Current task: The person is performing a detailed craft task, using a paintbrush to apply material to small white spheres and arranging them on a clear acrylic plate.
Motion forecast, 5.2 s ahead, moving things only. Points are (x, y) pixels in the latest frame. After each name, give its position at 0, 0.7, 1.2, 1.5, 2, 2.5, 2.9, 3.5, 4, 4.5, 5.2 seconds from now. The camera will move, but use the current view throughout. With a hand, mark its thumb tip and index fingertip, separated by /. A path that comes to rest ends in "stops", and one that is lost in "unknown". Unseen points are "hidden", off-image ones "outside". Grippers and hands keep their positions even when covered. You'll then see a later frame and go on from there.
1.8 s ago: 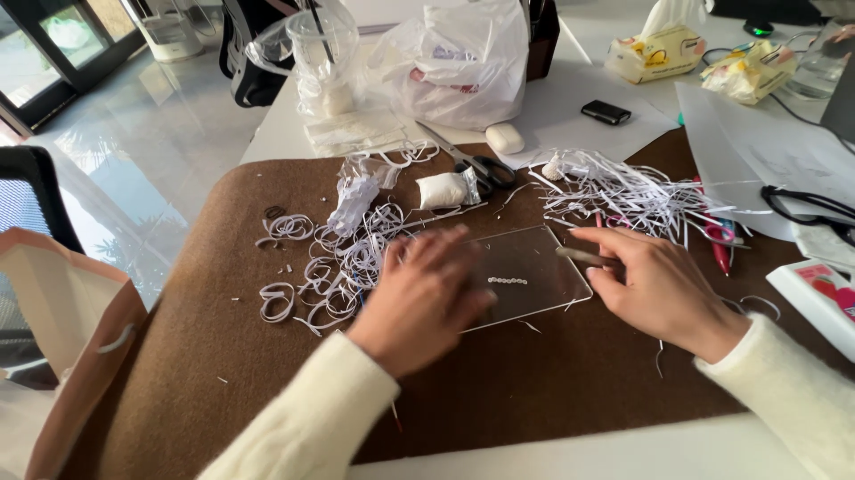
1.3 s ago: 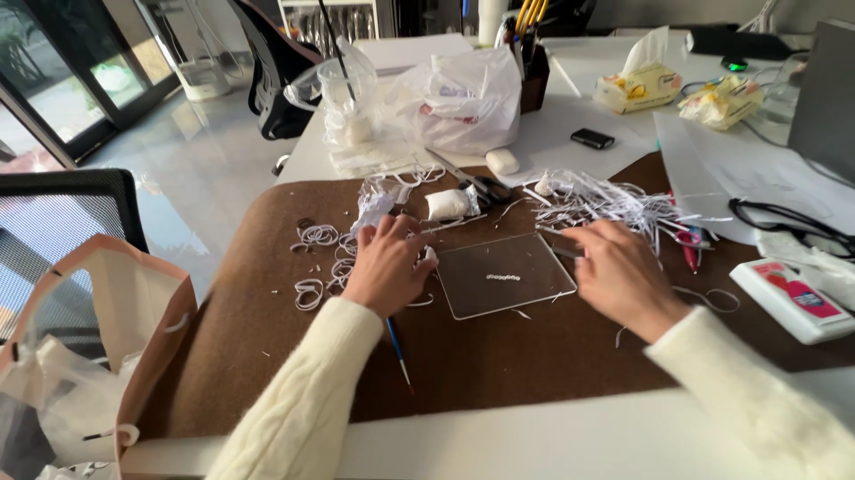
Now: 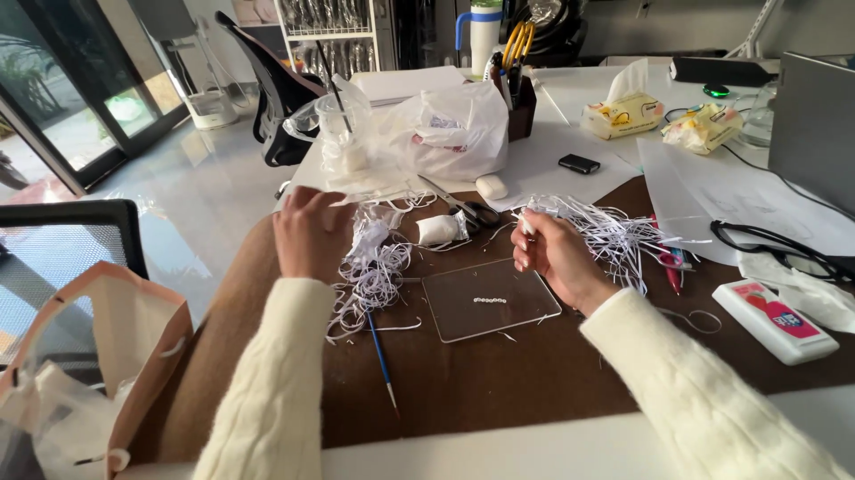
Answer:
small white clay lump: (526, 224) (489, 257) (475, 252) (477, 246) (497, 263) (481, 250) (472, 250) (493, 243) (483, 243) (486, 256) (491, 293)
left hand: (354, 207)/(342, 200) (494, 266)/(488, 252) (473, 239)/(460, 261) (477, 234)/(477, 263) (505, 269)/(488, 257) (477, 243)/(474, 255) (470, 230)/(461, 279) (493, 251)/(493, 235) (488, 249)/(491, 255) (494, 270)/(486, 269) (468, 292)/(464, 290)
right hand: (524, 211)/(520, 232) (497, 227)/(492, 272) (478, 257)/(476, 233) (483, 245)/(479, 251) (487, 229)/(493, 263) (497, 219)/(487, 262) (472, 250)/(471, 261) (504, 213)/(510, 263) (493, 222)/(503, 268) (487, 253)/(489, 272) (505, 288)/(516, 305)

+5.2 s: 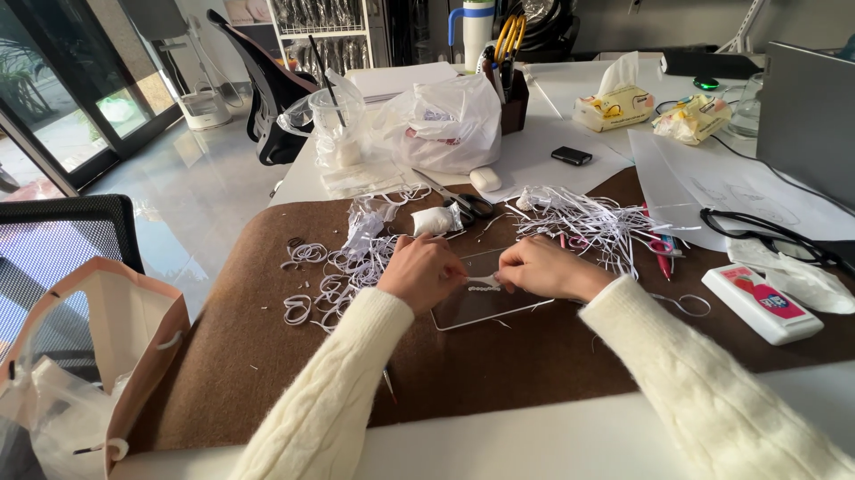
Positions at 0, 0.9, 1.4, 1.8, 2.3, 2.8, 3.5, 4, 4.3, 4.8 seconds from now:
small white clay lump: (486, 280) (481, 268) (477, 246) (473, 249) (483, 254) (480, 236) (508, 258) (491, 257) (468, 239) (477, 238)
tiny beaded white clay strip: (484, 289) (481, 270) hidden hidden hidden hidden hidden hidden hidden hidden
left hand: (464, 280)/(460, 278) (471, 281)/(471, 270) (475, 251)/(472, 246) (477, 245)/(471, 263) (493, 258)/(488, 269) (479, 247)/(471, 271) (507, 276)/(498, 231) (496, 265)/(490, 244) (467, 239)/(464, 260) (473, 239)/(474, 259)
right hand: (501, 275)/(511, 292) (491, 266)/(497, 278) (489, 243)/(481, 256) (471, 265)/(457, 235) (478, 236)/(484, 249) (478, 233)/(479, 254) (492, 213)/(514, 256) (498, 208)/(477, 265) (469, 249)/(472, 263) (479, 228)/(487, 267)

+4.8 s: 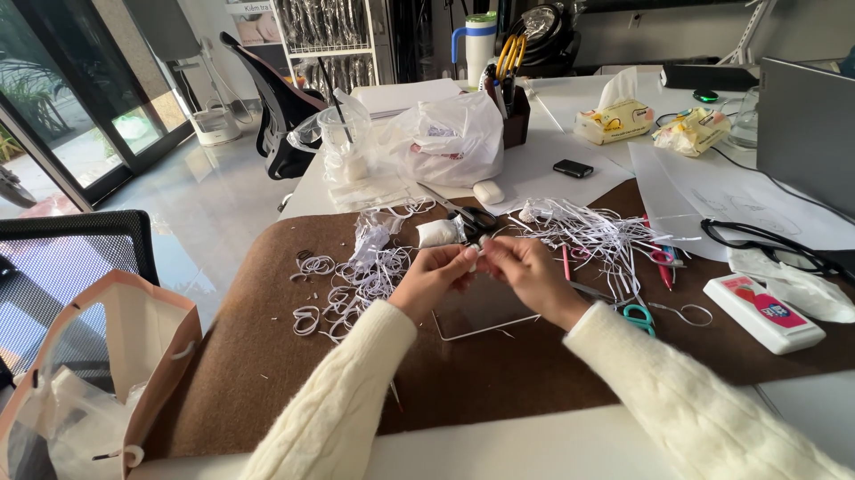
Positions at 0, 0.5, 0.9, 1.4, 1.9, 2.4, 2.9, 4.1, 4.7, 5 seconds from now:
small white clay lump: (478, 249) (479, 254) (472, 253) (480, 257) (475, 259) (469, 255) (468, 255) (473, 288) stops
small textured white clay cone: (526, 215) (526, 215) (526, 215) (526, 215) (526, 215) (526, 215) (526, 215) (469, 244) (468, 238) (476, 247)
left hand: (475, 250)/(476, 270) (476, 262)/(472, 239) (483, 256)/(482, 246) (485, 271)/(480, 264) (478, 261)/(477, 244) (472, 254)/(470, 240) (467, 256)/(470, 252) (465, 247)/(466, 232) (473, 245)/(467, 233) (485, 257)/(477, 242)
right hand: (480, 239)/(488, 277) (492, 246)/(474, 234) (478, 238)/(473, 256) (481, 254)/(481, 257) (478, 256)/(474, 253) (472, 268)/(467, 254) (510, 196)/(513, 185) (476, 246)/(463, 229) (480, 232)/(473, 222) (479, 236)/(476, 230)

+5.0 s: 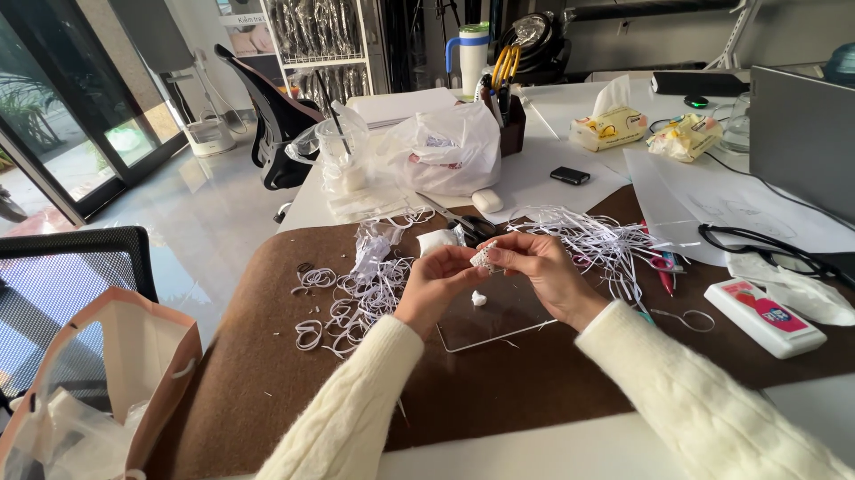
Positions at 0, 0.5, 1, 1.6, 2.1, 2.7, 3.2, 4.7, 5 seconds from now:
small white clay lump: (478, 299) (478, 299) (478, 299) (478, 299) (481, 297) (514, 251) (508, 259) (484, 275) (483, 278)
small textured white clay cone: (482, 259) (480, 251) (493, 259) (470, 251) (453, 283) (452, 286) (425, 241) hidden hidden
left hand: (492, 269)/(483, 253) (488, 264)/(476, 247) (494, 268)/(491, 258) (484, 270)/(471, 246) (459, 294)/(450, 275) (460, 269)/(448, 242) (442, 242)/(439, 236) (458, 225)/(462, 220) (446, 219)/(442, 206)
right hand: (486, 248)/(482, 242) (502, 242)/(489, 242) (498, 249)/(487, 243) (505, 240)/(492, 240) (483, 296)/(481, 287) (510, 230)/(515, 257) (501, 236)/(513, 265) (489, 276)/(478, 268) (488, 278)/(477, 271)

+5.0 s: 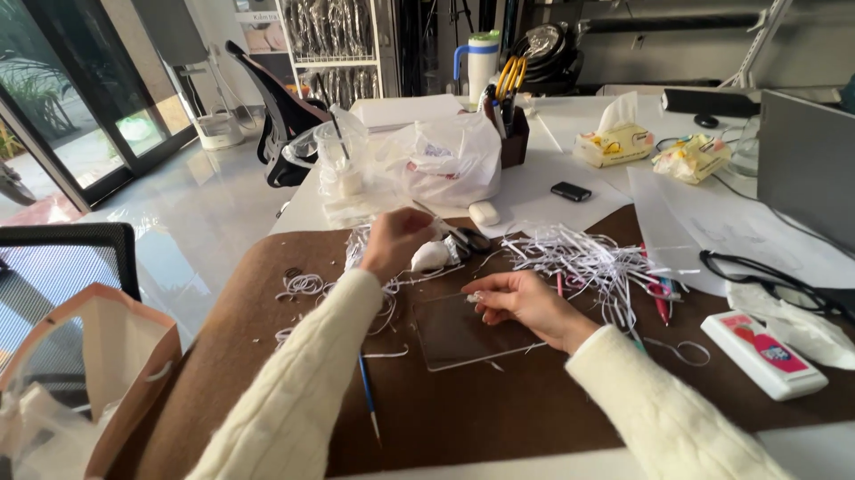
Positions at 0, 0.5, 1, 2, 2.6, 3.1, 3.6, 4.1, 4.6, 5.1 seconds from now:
small white clay lump: (473, 297) (472, 300) (476, 292) (468, 286) (472, 281) (468, 285) (470, 297) (471, 307) (473, 318) hidden
left hand: (439, 233)/(436, 220) (429, 247)/(425, 230) (393, 227)/(388, 198) (478, 297)/(461, 300) (479, 292)/(470, 293) (479, 303)/(466, 306) (468, 352)/(462, 288) (470, 346)/(462, 299) stops
right hand: (478, 297)/(468, 289) (478, 300)/(467, 293) (481, 299)/(474, 287) (471, 281)/(470, 289) (484, 276)/(475, 284) (468, 284)/(466, 293) (485, 314)/(473, 313) (474, 346)/(471, 311) (483, 329)/(474, 314) (463, 350)/(467, 345)

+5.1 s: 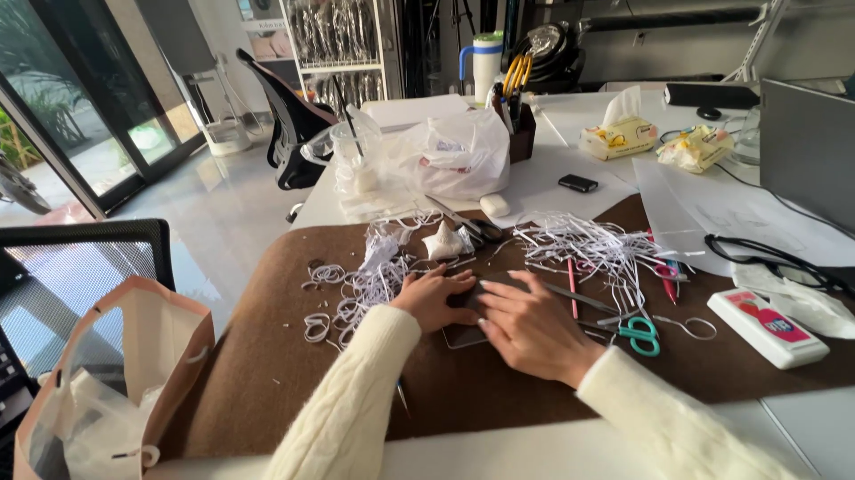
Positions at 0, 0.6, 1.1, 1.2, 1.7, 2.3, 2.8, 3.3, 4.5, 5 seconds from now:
small white clay lump: hidden hidden hidden (497, 310) (500, 305) (504, 299) (498, 300) (492, 302) hidden (461, 247)
left hand: (485, 320)/(477, 280) (484, 322)/(477, 279) (485, 320)/(475, 278) (484, 320)/(474, 278) (487, 321)/(475, 278) (485, 323)/(475, 278) (483, 323)/(476, 279) (442, 272)/(437, 233) (492, 317)/(482, 279) (461, 262)/(467, 241)
right hand: (481, 324)/(484, 321) (496, 326)/(485, 316) (487, 312)/(488, 286) (499, 315)/(496, 297) (484, 332)/(479, 311) (507, 313)/(506, 295) (477, 325)/(469, 305) (498, 310)/(489, 302) (516, 316)/(478, 298) (484, 326)/(468, 325)

